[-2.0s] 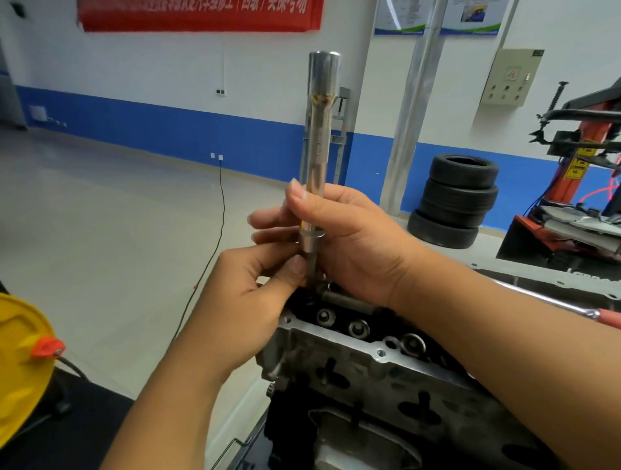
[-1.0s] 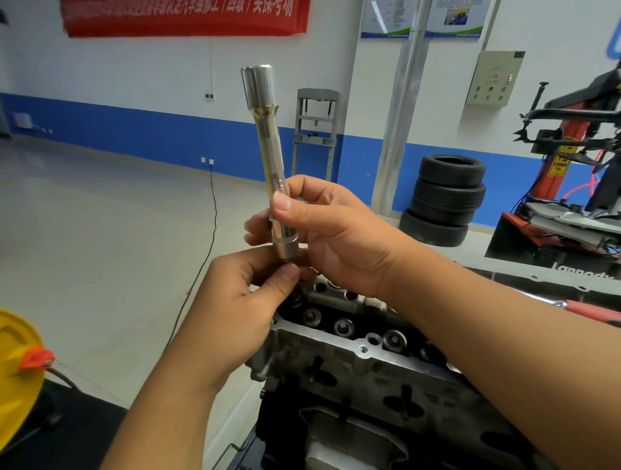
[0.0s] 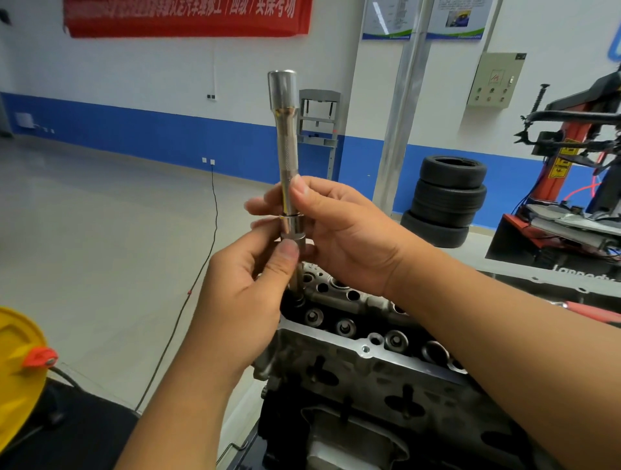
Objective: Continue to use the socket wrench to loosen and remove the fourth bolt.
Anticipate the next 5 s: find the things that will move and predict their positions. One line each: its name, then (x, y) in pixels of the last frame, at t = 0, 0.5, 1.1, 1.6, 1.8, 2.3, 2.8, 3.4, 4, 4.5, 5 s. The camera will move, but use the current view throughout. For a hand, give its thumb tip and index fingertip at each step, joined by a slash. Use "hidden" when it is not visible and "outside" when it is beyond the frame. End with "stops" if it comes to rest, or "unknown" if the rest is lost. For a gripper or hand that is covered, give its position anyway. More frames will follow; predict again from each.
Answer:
left hand: (293, 237)/(311, 214) (316, 234)/(311, 234) (295, 228)/(318, 224) (289, 231)/(315, 220) (308, 235)/(303, 221) (310, 241)/(307, 219) (307, 243)/(299, 224) (285, 232)/(308, 218) (310, 239)/(300, 212) (311, 244)/(298, 218) (319, 257)/(311, 240)
right hand: (288, 186)/(271, 206) (279, 198)/(281, 208) (286, 190)/(283, 209) (286, 179)/(277, 202) (288, 180)/(280, 201) (290, 176)/(286, 202) (285, 180)/(282, 205) (291, 171)/(274, 205) (286, 177)/(274, 207) (285, 178)/(280, 209) (284, 182)/(278, 207)

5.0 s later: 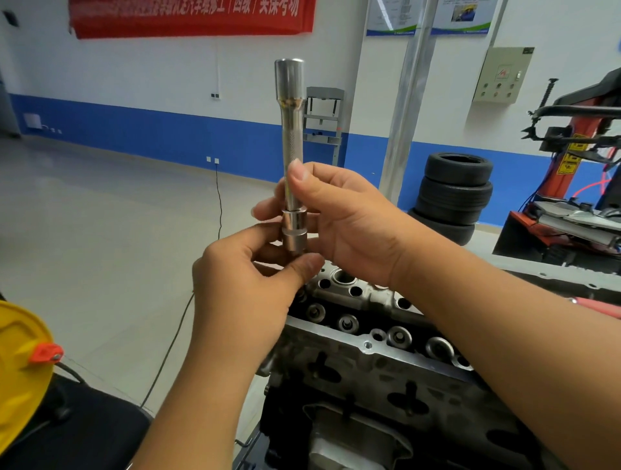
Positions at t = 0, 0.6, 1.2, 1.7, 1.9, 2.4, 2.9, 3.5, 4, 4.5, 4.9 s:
chrome socket extension bar with bit socket: (293, 167) (292, 168) (294, 168) (300, 168) (295, 167) (299, 166) (301, 166) (302, 166) (298, 167) (302, 167) (305, 169)
left hand: (320, 251)/(312, 234) (295, 257)/(312, 245) (311, 260)/(298, 254) (305, 252)/(316, 247) (305, 254)/(308, 250) (312, 255)/(304, 248) (310, 253)/(311, 240) (306, 260)/(310, 234) (315, 256)/(311, 242) (304, 255)/(318, 248) (296, 252)/(319, 252)
right hand: (284, 175)/(279, 201) (287, 174)/(279, 202) (287, 169)/(277, 196) (292, 162)/(287, 192) (292, 159)/(276, 193) (286, 165)/(278, 197) (283, 176)/(281, 200) (286, 175)/(283, 197) (288, 171)/(278, 198) (287, 176)/(285, 200) (288, 173)/(287, 201)

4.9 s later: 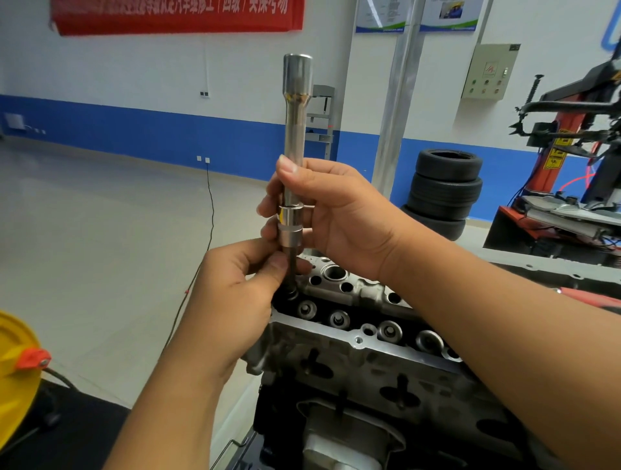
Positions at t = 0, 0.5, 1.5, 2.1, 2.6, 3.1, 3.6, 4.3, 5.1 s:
left hand: (286, 249)/(309, 249) (289, 259)/(290, 239) (282, 250)/(303, 237) (294, 256)/(300, 241) (308, 255)/(300, 237) (311, 256)/(297, 238) (297, 261)/(298, 257) (282, 254)/(301, 236) (300, 248)/(308, 232)
right hand: (275, 169)/(275, 197) (276, 164)/(263, 199) (276, 165)/(265, 197) (276, 172)/(269, 189) (276, 175)/(272, 186) (276, 173)/(283, 187) (276, 175)/(287, 185) (283, 158)/(264, 179) (279, 165)/(284, 184)

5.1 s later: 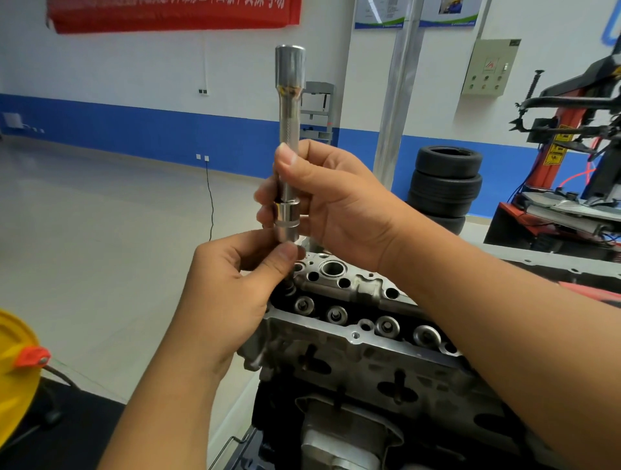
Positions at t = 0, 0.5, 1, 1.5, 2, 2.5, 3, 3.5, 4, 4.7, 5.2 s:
chrome socket extension bar with bit socket: (288, 158) (283, 159) (276, 158) (274, 159) (274, 159) (277, 159) (282, 159) (287, 159) (284, 159) (283, 158) (275, 158)
left hand: (297, 244)/(304, 228) (288, 246)/(302, 232) (285, 249)/(295, 230) (296, 249)/(292, 230) (300, 248)/(287, 237) (297, 251)/(289, 234) (291, 244)/(298, 240) (290, 241)/(304, 231) (284, 250)/(293, 235) (284, 246)/(305, 237) (293, 252)/(301, 235)
right hand: (274, 160)/(280, 180) (277, 159)/(268, 180) (273, 157)/(256, 177) (271, 160)/(252, 177) (268, 167)/(256, 181) (265, 182)/(264, 186) (266, 188)/(265, 190) (267, 185)/(276, 187) (267, 185)/(266, 193) (267, 181)/(265, 197) (265, 186)/(269, 197)

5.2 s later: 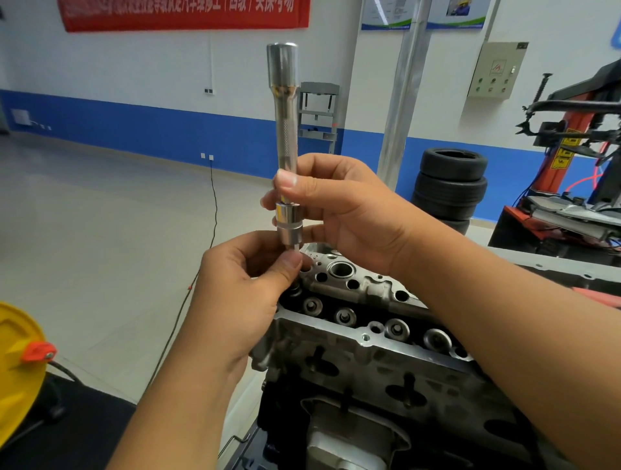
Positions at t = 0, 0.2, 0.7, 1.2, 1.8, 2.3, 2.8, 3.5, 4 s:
chrome socket extension bar with bit socket: (287, 158) (269, 158) (274, 160) (284, 159) (290, 158) (294, 158) (289, 158) (299, 158) (297, 158)
left hand: (303, 252)/(312, 235) (312, 258)/(298, 239) (317, 246)/(305, 252) (310, 253)/(298, 254) (312, 249)/(297, 230) (307, 250)/(300, 238) (313, 251)/(298, 236) (301, 238)/(313, 228) (299, 241)/(314, 227)
right hand: (277, 186)/(281, 197) (276, 193)/(283, 196) (260, 200)/(284, 202) (274, 185)/(275, 203) (270, 184)/(276, 193) (275, 176)/(278, 184) (277, 175)/(275, 189) (280, 176)/(300, 182) (281, 174)/(299, 180)

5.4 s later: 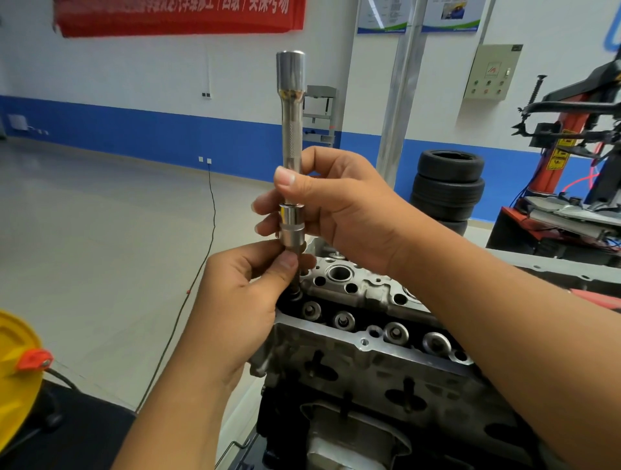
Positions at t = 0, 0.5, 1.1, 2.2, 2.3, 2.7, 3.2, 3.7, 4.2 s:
left hand: (298, 247)/(312, 236) (294, 247)/(311, 237) (290, 247)/(308, 240) (297, 255)/(303, 249) (311, 259)/(301, 247) (294, 254)/(304, 240) (302, 253)/(302, 243) (292, 254)/(306, 242) (289, 256)/(301, 239)
right hand: (277, 185)/(293, 191) (278, 178)/(287, 192) (277, 183)/(273, 195) (275, 181)/(271, 202) (271, 188)/(278, 202) (275, 181)/(274, 203) (276, 181)/(274, 199) (277, 183)/(278, 200) (278, 181)/(282, 192)

